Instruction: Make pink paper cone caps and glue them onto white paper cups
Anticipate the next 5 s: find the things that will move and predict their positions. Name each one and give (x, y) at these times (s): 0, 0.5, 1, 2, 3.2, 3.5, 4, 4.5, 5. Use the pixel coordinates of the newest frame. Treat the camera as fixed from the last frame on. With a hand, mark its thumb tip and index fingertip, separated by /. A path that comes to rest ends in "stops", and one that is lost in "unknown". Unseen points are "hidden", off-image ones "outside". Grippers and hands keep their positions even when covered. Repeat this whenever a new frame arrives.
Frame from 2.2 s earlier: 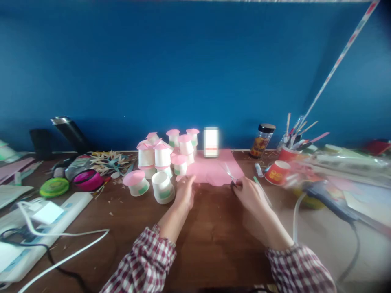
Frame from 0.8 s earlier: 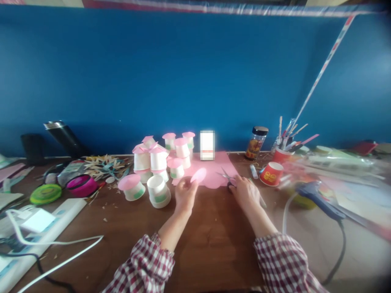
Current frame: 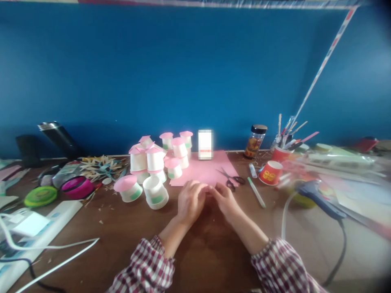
pink paper circle: (206, 188) (208, 188) (210, 183) (211, 181) (207, 181) (208, 182) stops
left hand: (206, 191)/(210, 187) (203, 184)/(202, 187) (208, 187)/(206, 188) (206, 185)/(209, 188) (208, 186)/(209, 187) (209, 187)/(209, 187) (206, 185)/(207, 190) (208, 185)/(209, 189) (211, 188)/(210, 188)
right hand: (209, 185)/(206, 189) (214, 185)/(216, 192) (212, 186)/(210, 187) (210, 185)/(209, 191) (211, 186)/(211, 190) stops

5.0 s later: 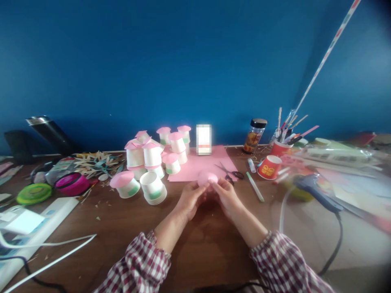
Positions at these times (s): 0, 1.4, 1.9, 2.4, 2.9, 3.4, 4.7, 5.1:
pink paper circle: (207, 179) (204, 177) (203, 180) (206, 178) (205, 178) (205, 178) (205, 202) (205, 202)
left hand: (209, 184)/(209, 183) (207, 182)/(206, 181) (197, 176)/(197, 180) (208, 183)/(208, 186) (208, 184)/(208, 187) (205, 180)/(203, 180) (203, 202)/(205, 202) (198, 202)/(204, 203)
right hand: (212, 180)/(211, 183) (209, 182)/(209, 189) (207, 183)/(209, 190) (212, 180)/(212, 187) (211, 181)/(212, 188) (210, 181)/(212, 188) (213, 203)/(212, 202) (227, 204)/(226, 200)

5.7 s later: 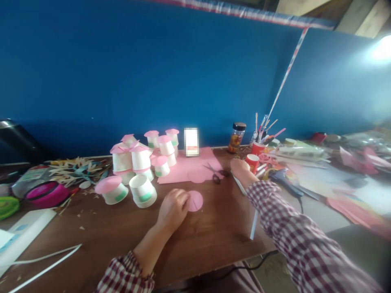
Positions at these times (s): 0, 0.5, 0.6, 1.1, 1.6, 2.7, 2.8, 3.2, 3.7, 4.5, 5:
white glue stick: (232, 163) (232, 163) (232, 163) (221, 165) (211, 166) (188, 205) (188, 206) (186, 208) (191, 212) (196, 212) (192, 208)
small translucent glue stick cap: hidden hidden hidden hidden (211, 159) (188, 194) (188, 195) (188, 198) (194, 203) (194, 200) (193, 200)
pale green pen: (239, 186) (238, 182) (237, 181) (235, 172) (234, 165) stops
left hand: (188, 198)/(191, 198) (188, 199)/(191, 197) (188, 199)/(192, 198) (188, 196)/(191, 195) (191, 193)/(194, 189) (185, 192)/(192, 183) (185, 192)/(193, 185) (186, 193)/(193, 190) (192, 197)/(197, 199) (189, 193)/(200, 190) (191, 192)/(200, 200)

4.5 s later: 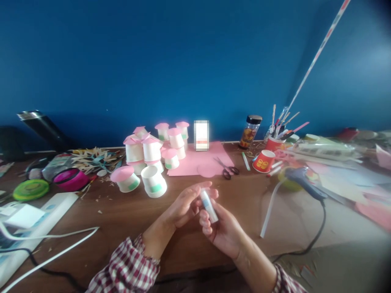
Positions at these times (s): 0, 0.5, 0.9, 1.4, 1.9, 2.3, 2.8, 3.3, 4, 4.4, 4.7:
pink paper circle: (204, 190) (204, 190) (204, 190) (204, 190) (204, 190) (204, 190) (204, 190) (192, 194) (186, 196) stops
white glue stick: (209, 207) (205, 203) (212, 210) (231, 227) (251, 223) (248, 218) (231, 197) (211, 192) (206, 195) stops
small translucent glue stick cap: (203, 194) (202, 193) (210, 202) (206, 189) (226, 183) (238, 179) stops
left hand: (199, 186)/(210, 184) (201, 186)/(210, 195) (210, 189)/(216, 200) (208, 189)/(209, 184) (238, 188)/(239, 187) (233, 187)/(234, 179) (195, 191)/(199, 187) (195, 193)/(199, 193) stops
right hand: (210, 198)/(199, 204) (206, 198)/(198, 205) (214, 206)/(204, 200) (234, 224)/(222, 217) (250, 222)/(242, 213) (249, 216)/(243, 206) (226, 197)/(225, 192) (207, 197)/(208, 194) (203, 198)/(205, 197) stops

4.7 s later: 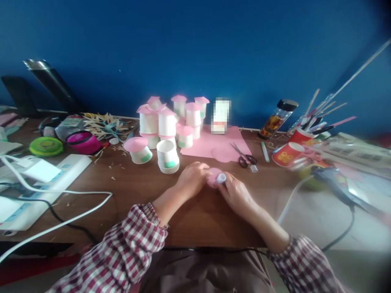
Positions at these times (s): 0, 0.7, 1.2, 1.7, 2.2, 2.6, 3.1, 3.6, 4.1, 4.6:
pink paper circle: (213, 177) (213, 178) (213, 179) (213, 179) (215, 179) (215, 179) (216, 179) (217, 178) (220, 177) (223, 182)
white glue stick: (221, 178) (221, 178) (221, 178) (222, 178) (226, 178) (226, 177) (227, 176) (235, 172) (243, 166) (244, 168)
left hand: (210, 176)/(213, 177) (210, 176)/(212, 175) (211, 176)/(212, 177) (211, 176)/(212, 177) (210, 176)/(212, 176) (210, 176)/(212, 176) (210, 176)/(212, 176) (209, 176)/(213, 173) (209, 175)/(211, 169) (210, 176)/(215, 170)
right hand: (217, 182)/(217, 179) (219, 181)/(220, 181) (219, 181)/(221, 182) (219, 182)/(219, 182) (223, 180)/(222, 181) (222, 180)/(222, 182) (223, 179)/(223, 180) (234, 172)/(231, 172) (246, 172)/(245, 167) (248, 174)/(248, 171)

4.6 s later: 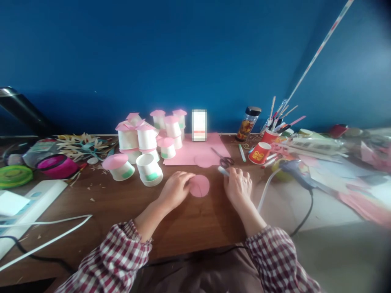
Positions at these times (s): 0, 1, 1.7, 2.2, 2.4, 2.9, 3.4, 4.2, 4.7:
pink paper circle: (199, 186) (205, 176) (207, 170) (208, 168) (208, 169) (209, 169) (209, 169) (204, 168) (205, 169)
left hand: (193, 183)/(197, 176) (203, 178)/(203, 177) (206, 178)/(207, 175) (208, 177)/(208, 174) (208, 176)/(208, 174) (209, 176)/(208, 175) (210, 176)/(208, 174) (210, 174)/(202, 164) (208, 172)/(201, 165)
right hand: (228, 176)/(228, 173) (212, 176)/(212, 178) (216, 174)/(216, 177) (216, 173)/(216, 175) (215, 174)/(216, 176) (213, 174)/(216, 177) (214, 173)/(216, 177) (212, 174)/(212, 179) (211, 175)/(212, 180)

